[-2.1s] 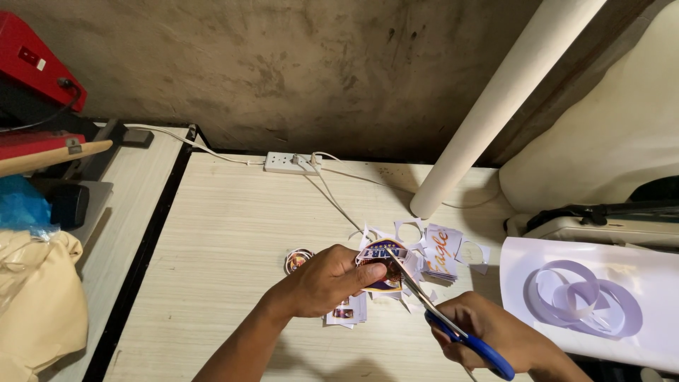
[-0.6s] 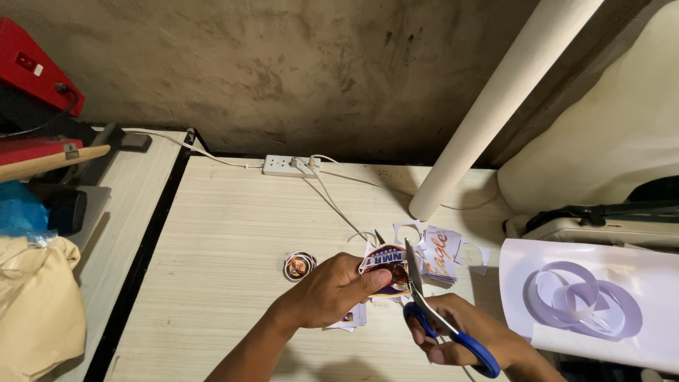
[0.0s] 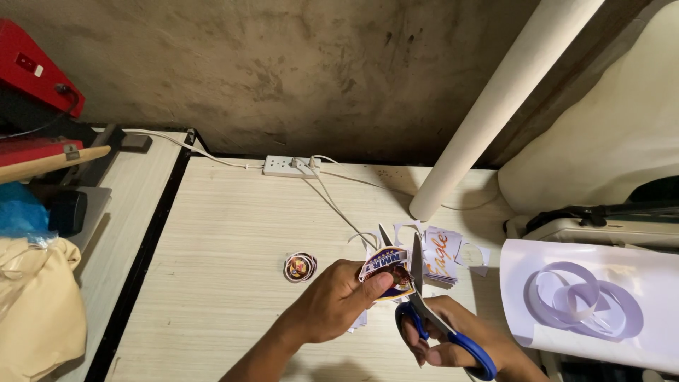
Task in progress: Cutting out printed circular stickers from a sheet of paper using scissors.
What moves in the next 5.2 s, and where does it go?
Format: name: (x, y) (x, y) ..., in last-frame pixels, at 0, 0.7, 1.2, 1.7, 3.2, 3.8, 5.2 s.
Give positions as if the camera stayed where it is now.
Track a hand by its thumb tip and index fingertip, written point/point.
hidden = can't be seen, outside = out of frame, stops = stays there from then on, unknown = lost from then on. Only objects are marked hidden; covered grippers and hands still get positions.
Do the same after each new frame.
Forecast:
trimmed NMR logo sticker: (387, 274) (390, 276) (388, 274) (390, 273) (382, 277) (389, 288) (408, 296)
left hand: (390, 278)/(398, 295) (389, 278)/(394, 296) (389, 277)/(393, 298) (389, 274)/(387, 308) (386, 253)/(378, 257) (390, 261)/(386, 273) (391, 273)/(390, 285)
right hand: (432, 362)/(421, 346) (416, 354)/(412, 337) (431, 353)/(432, 338) (426, 350)/(429, 338) (409, 346)/(412, 341) (407, 351)/(404, 335) (392, 347)/(395, 329)

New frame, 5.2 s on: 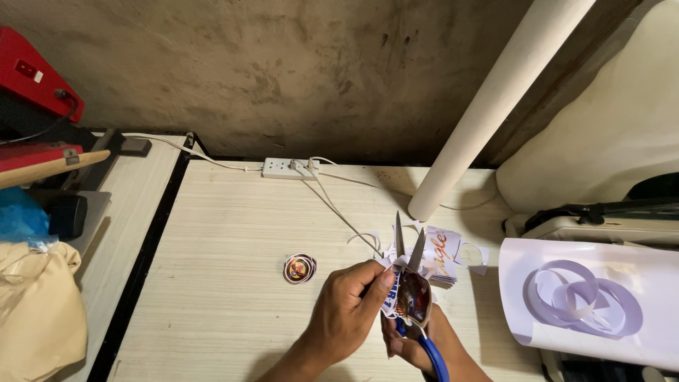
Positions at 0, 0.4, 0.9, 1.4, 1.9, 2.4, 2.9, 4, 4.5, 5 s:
trimmed NMR logo sticker: (406, 295) (399, 301) (395, 301) (394, 298) (381, 266) (381, 272) (378, 271) (379, 280) (383, 282) (387, 281)
left hand: (390, 272)/(388, 284) (388, 272)/(374, 289) (390, 272)/(371, 293) (391, 270)/(370, 292) (381, 268)/(392, 285) (380, 269)/(390, 290) (375, 266)/(382, 277) (380, 274)/(374, 298) (385, 279)/(384, 299) (389, 275)/(395, 286)
right hand: (392, 346)/(395, 328) (413, 351)/(411, 339) (427, 349)/(430, 342) (425, 348)/(433, 340) (382, 326)/(379, 321) (383, 332)/(385, 321) (401, 338)/(402, 329) (430, 359)/(435, 341) (425, 365)/(427, 344) (415, 355)/(415, 340)

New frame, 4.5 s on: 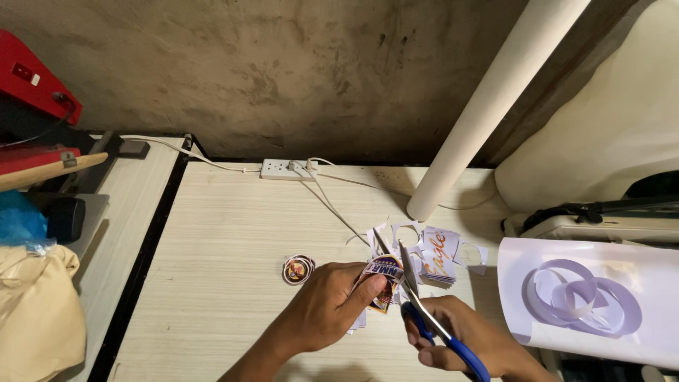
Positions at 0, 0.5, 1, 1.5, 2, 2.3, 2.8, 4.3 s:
blue-handled scissors: (415, 300) (413, 296) (419, 294) (434, 289) (444, 276) (443, 274) (408, 261) (400, 265)
trimmed NMR logo sticker: (381, 280) (384, 279) (398, 276) (416, 266) (427, 250) (404, 261) (368, 275) (357, 280)
left hand: (383, 278)/(381, 297) (387, 273)/(393, 285) (398, 273)/(408, 285) (418, 264)/(422, 282) (425, 247)/(431, 264) (405, 258)/(410, 262) (361, 275)/(364, 282) (343, 287)/(349, 292)
right hand: (423, 363)/(425, 342) (413, 353)/(413, 339) (404, 339)/(402, 327) (412, 325)/(413, 316) (429, 305)/(427, 307) (422, 294)/(418, 291) (383, 279)/(385, 273) (373, 281)/(377, 275)

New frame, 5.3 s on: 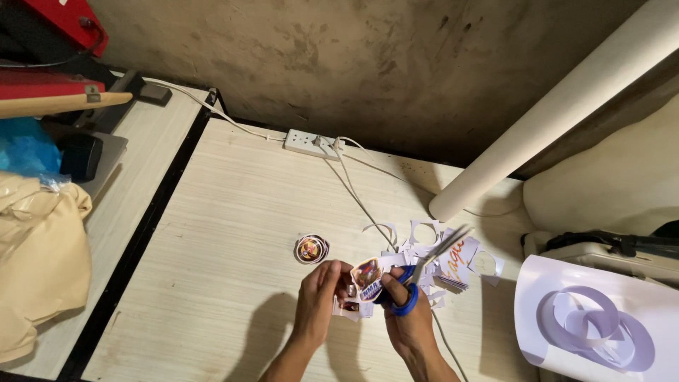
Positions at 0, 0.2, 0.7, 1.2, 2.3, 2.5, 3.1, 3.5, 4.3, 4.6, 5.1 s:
blue-handled scissors: (416, 272) (421, 272) (407, 260) (388, 214) (406, 296) (412, 271) (391, 296) (380, 304) (389, 304) (392, 298) (394, 300)
trimmed NMR logo sticker: (367, 280) (370, 279) (366, 281) (352, 226) (334, 221) stops
NMR logo sticker with white paper border: (350, 300) (350, 300) (350, 300) (350, 300) (358, 284) (368, 290) (347, 269) (351, 263) (363, 259) (368, 262) (370, 264)
left hand: (339, 263)/(353, 276) (356, 278)/(359, 287) (350, 270)/(359, 277) (334, 292)/(332, 294) (343, 287)/(337, 293) (356, 295)/(351, 302) (358, 273)/(358, 277) (363, 265)/(360, 274) (376, 260)/(373, 269) (381, 268)/(378, 273) (383, 270)/(381, 274)
right hand: (388, 279)/(392, 272) (391, 278)/(397, 272) (383, 270)/(384, 266) (369, 224)/(370, 220) (384, 309)/(392, 306) (387, 289)/(390, 287) (370, 321)/(372, 313) (364, 342)/(367, 329) (378, 340)/(381, 338) (377, 338)/(381, 329) (381, 342)/(383, 336)

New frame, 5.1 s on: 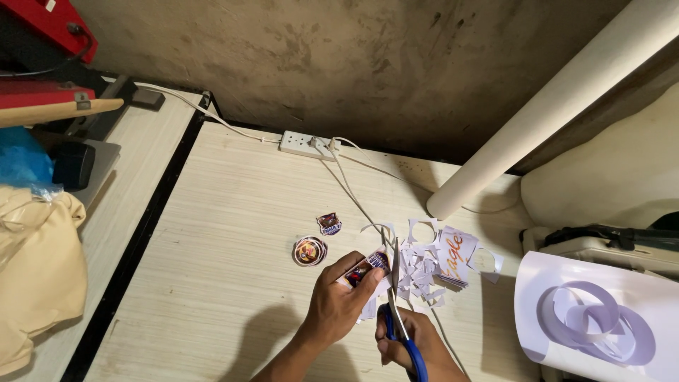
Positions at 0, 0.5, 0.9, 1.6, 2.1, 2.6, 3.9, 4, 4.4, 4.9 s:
blue-handled scissors: (393, 301) (393, 303) (394, 304) (402, 305) (402, 304) (401, 301) (395, 282) (395, 282) (397, 281) (397, 276)
NMR logo sticker with white paper border: (365, 272) (366, 275) (365, 275) (369, 274) (372, 275) (372, 272) (370, 257) stops
left hand: (380, 272)/(379, 276) (381, 273)/(377, 282) (381, 274)/(380, 272) (387, 277)/(387, 280) (389, 277)/(390, 279) (389, 272)/(389, 275) (377, 248)/(374, 269) stops
right hand: (381, 345)/(382, 338) (381, 349)/(382, 341) (387, 353)/(392, 348) (400, 356)/(402, 351) (393, 353)/(393, 343) (393, 346)/(394, 343) (385, 313)/(389, 316) (387, 313)/(391, 316) (391, 315)/(396, 319) (392, 314)/(395, 313)

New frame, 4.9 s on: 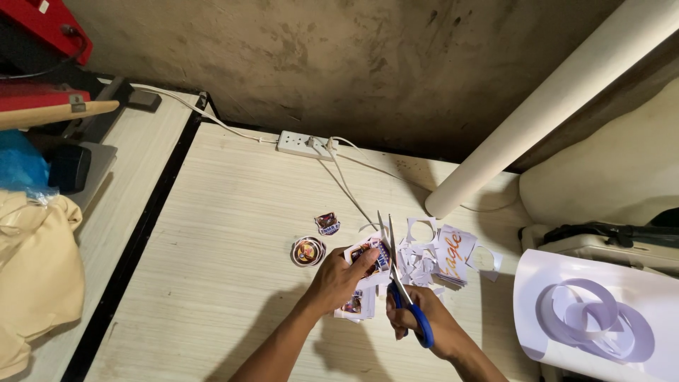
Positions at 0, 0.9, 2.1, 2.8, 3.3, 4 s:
NMR logo sticker with white paper border: (367, 259) (364, 240) (356, 249) (357, 250) (357, 252) (361, 256)
left hand: (376, 250)/(377, 267) (386, 267)/(384, 264) (353, 270)/(361, 246) (358, 259)/(353, 247) (353, 268)/(366, 246) (366, 255)/(369, 262)
right hand: (390, 314)/(392, 313) (379, 296)/(378, 295) (377, 312)/(378, 313) (378, 310)/(383, 313) (384, 314)/(383, 313) (385, 315)/(384, 310)

